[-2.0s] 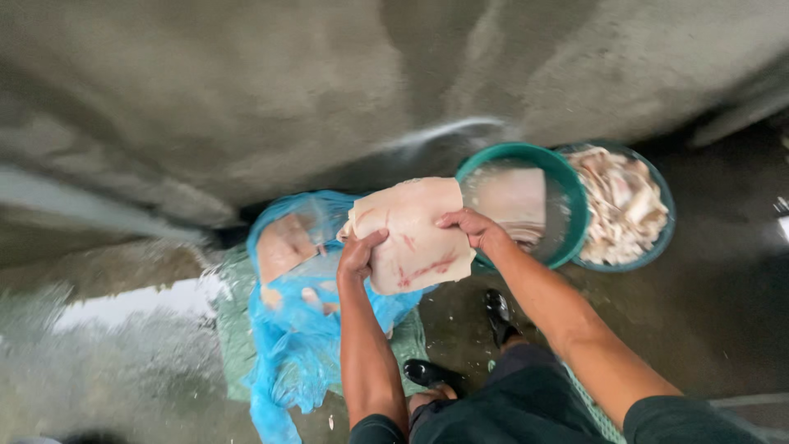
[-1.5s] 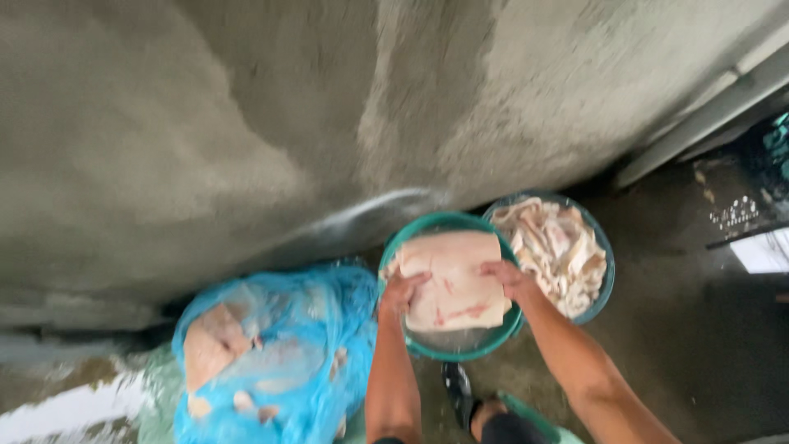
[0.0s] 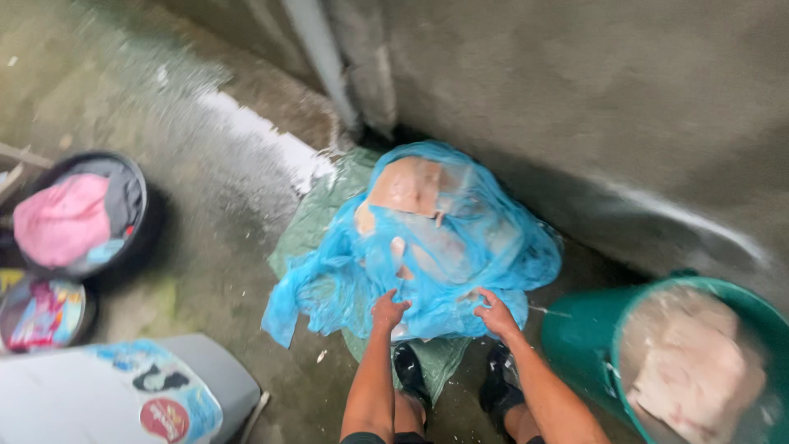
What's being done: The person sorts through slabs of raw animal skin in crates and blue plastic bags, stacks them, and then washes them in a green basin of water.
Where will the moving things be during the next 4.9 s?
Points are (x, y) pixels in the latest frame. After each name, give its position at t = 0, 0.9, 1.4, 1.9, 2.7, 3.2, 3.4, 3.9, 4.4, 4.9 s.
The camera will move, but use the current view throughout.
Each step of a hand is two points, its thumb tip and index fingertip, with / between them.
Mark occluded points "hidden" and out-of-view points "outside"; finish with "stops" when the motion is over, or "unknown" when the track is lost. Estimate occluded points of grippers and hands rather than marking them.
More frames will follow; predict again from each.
slit skin slab with a red dot: (407, 185) (407, 185) (405, 194) (405, 195) (401, 194) (402, 246) (407, 254) (393, 250) (387, 251) (379, 253)
large blue plastic bag: (432, 253) (433, 251) (436, 257) (438, 258) (437, 254) (448, 259) (448, 259) (451, 254) (448, 253) (442, 253)
left hand: (414, 298)/(394, 283) (424, 272)/(409, 248) (413, 268)/(409, 253) (412, 266)/(410, 255) (408, 260)/(406, 250) (389, 248)/(391, 245) (393, 251)/(390, 251) (377, 241)/(372, 243) (371, 244)/(364, 246) (362, 241)/(364, 236)
right hand: (469, 303)/(475, 280) (423, 205)/(434, 202) (411, 197)/(437, 192) (402, 201)/(412, 205) (415, 197)/(417, 197) (416, 271)/(417, 268) (459, 270)/(456, 269) (485, 257)/(483, 262) (490, 264)/(505, 268) (500, 203)/(496, 197)

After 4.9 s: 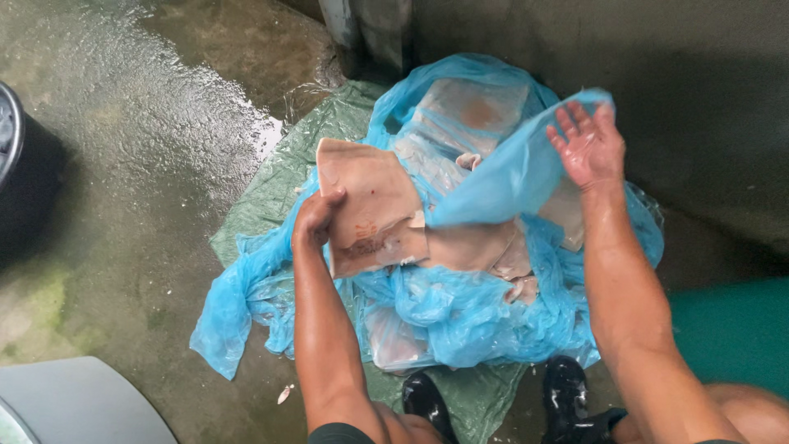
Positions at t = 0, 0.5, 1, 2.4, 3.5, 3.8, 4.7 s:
slit skin slab with a red dot: (370, 207) (368, 200) (353, 190) (418, 246) (479, 187) (697, 170) outside
skin slab with an orange stamp: (471, 244) (471, 244) (463, 240) (482, 259) (531, 279) (710, 323) outside
left hand: (340, 186)/(345, 182) (342, 185)/(341, 181) (313, 181)/(316, 167) (404, 266)/(404, 256) (460, 214)/(450, 197) (708, 206)/(662, 150) outside
right hand: (601, 116)/(591, 109) (516, 249)/(532, 227) (481, 203)/(492, 178) (508, 222)/(467, 229) (592, 216)/(538, 200) outside/(763, 217) outside

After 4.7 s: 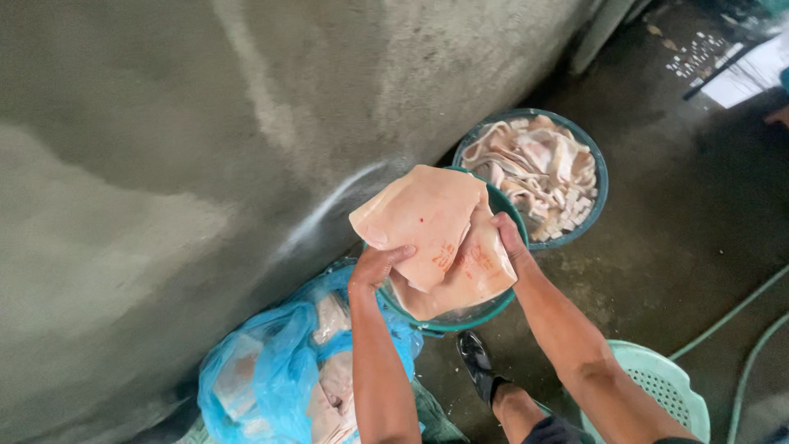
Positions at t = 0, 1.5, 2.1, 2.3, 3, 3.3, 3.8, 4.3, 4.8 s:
slit skin slab with a red dot: (419, 222) (508, 249) (508, 249) (508, 249) hidden hidden hidden hidden hidden
skin slab with an orange stamp: (466, 274) (528, 289) (528, 289) (528, 289) hidden hidden hidden hidden hidden
large blue plastic bag: (290, 370) (290, 370) (290, 370) (290, 370) (290, 370) (347, 413) (339, 413) stops
stack of stamped skin slabs: hidden hidden hidden hidden outside outside (334, 438) stops
left hand: (412, 248)/(402, 222) (363, 298)/(322, 286) outside outside outside outside outside outside outside
right hand: (493, 220)/(463, 218) (408, 274)/(415, 238) (313, 415)/(304, 375) outside/(276, 419) outside outside (275, 403)/(265, 395) (304, 423)/(310, 410) (303, 425)/(313, 407)

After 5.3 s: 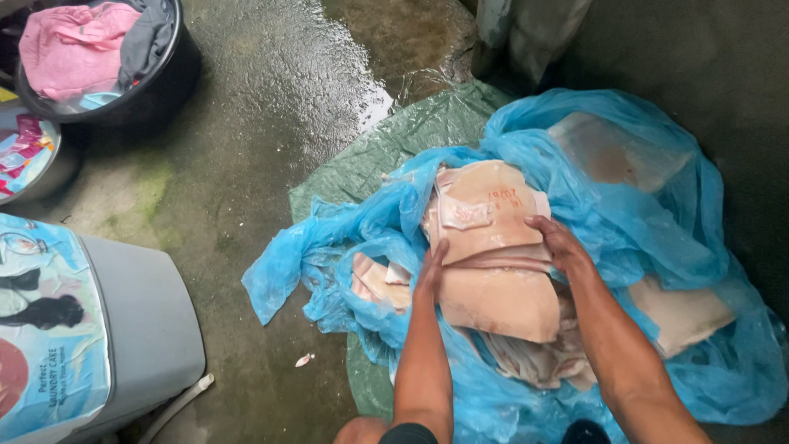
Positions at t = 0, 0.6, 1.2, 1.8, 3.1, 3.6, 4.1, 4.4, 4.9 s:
large blue plastic bag: (573, 253) (573, 253) (573, 253) (573, 253) (573, 253) (508, 221) (513, 217) (508, 214) (515, 217)
stack of stamped skin slabs: (491, 247) (434, 284) (441, 287) (431, 299) (446, 302) (441, 306) (441, 304) stops
left hand: (442, 240)/(438, 240) (380, 259)/(395, 254) (403, 277)/(410, 273) (384, 299)/(394, 295) (410, 291)/(412, 280) (409, 289)/(408, 271) (409, 291)/(407, 274) (409, 292)/(408, 278) (402, 289)/(404, 278)
right hand: (529, 219)/(522, 218) (475, 268)/(458, 252) (520, 221)/(544, 205) (526, 201)/(541, 203) (453, 187)/(451, 176) (426, 181)/(413, 166) (421, 179)/(416, 171) (415, 184)/(418, 162) (420, 182)/(433, 159)

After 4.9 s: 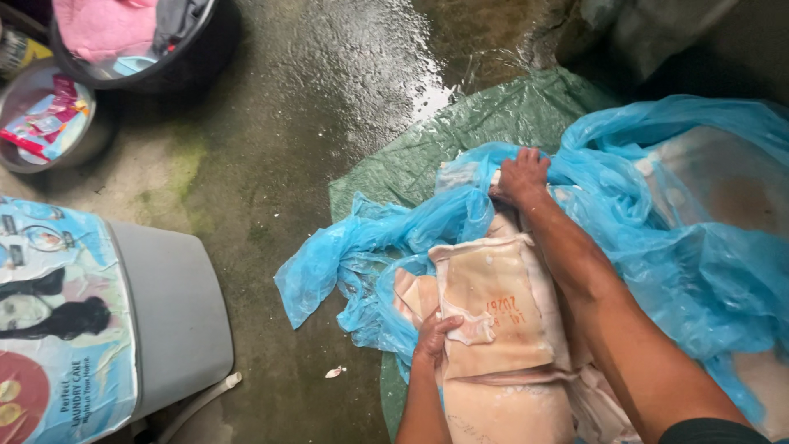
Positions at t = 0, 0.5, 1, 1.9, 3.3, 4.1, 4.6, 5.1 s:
large blue plastic bag: (604, 253) (607, 257) (605, 247) (635, 267) stops
stack of stamped skin slabs: (499, 335) (501, 338) (508, 338) (505, 341) (505, 349) (516, 354) (515, 349) (510, 344)
small stamped skin piece: hidden hidden hidden hidden (558, 237) (473, 308) (475, 309) (471, 302)
left hand: (460, 320)/(460, 302) (464, 319)/(464, 302) (471, 321)/(469, 303) (466, 315)/(465, 299) (465, 313)/(467, 297) (448, 303)/(468, 303) (448, 302)/(468, 303) (446, 293)/(464, 291)
right hand: (491, 193)/(509, 168) (485, 188)/(479, 172) (433, 198)/(433, 192) (477, 197)/(475, 186) (599, 272)/(579, 267) (502, 211)/(495, 182) (482, 221)/(478, 216) (500, 222)/(493, 199)

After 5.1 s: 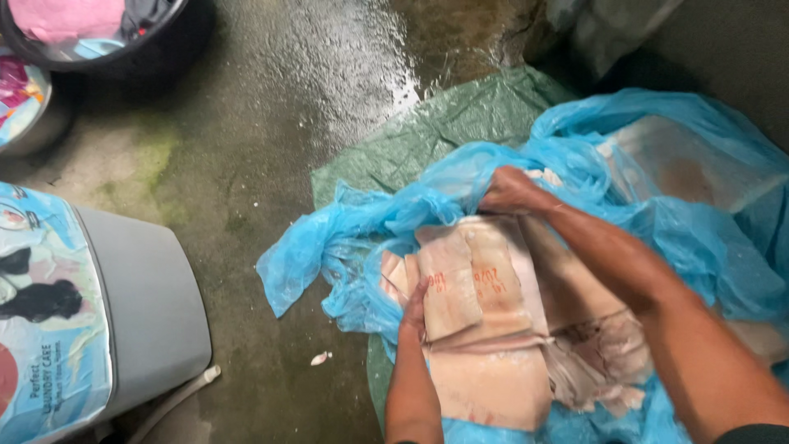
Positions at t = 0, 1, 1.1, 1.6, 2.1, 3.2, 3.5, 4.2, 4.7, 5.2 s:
stack of stamped skin slabs: (487, 323) (496, 347) (491, 349) (490, 330) (496, 340) (548, 365) outside hidden hidden hidden
small stamped skin piece: (449, 286) (456, 315) hidden hidden hidden hidden hidden hidden hidden hidden
folded bundle of skin pieces: (493, 207) (524, 261) (484, 276) (458, 265) (464, 270) (529, 285) (679, 315) hidden hidden hidden
left hand: (425, 278)/(442, 276) (433, 281)/(452, 280) (416, 277)/(438, 274) (421, 286)/(432, 278) (431, 297)/(438, 283) (473, 294)/(487, 276) (554, 323)/(564, 288) unknown
right hand: (475, 204)/(468, 184) (575, 265)/(559, 258) (517, 286)/(523, 292) (511, 272)/(520, 266) (519, 290)/(531, 254) (646, 332)/(627, 265) outside unknown

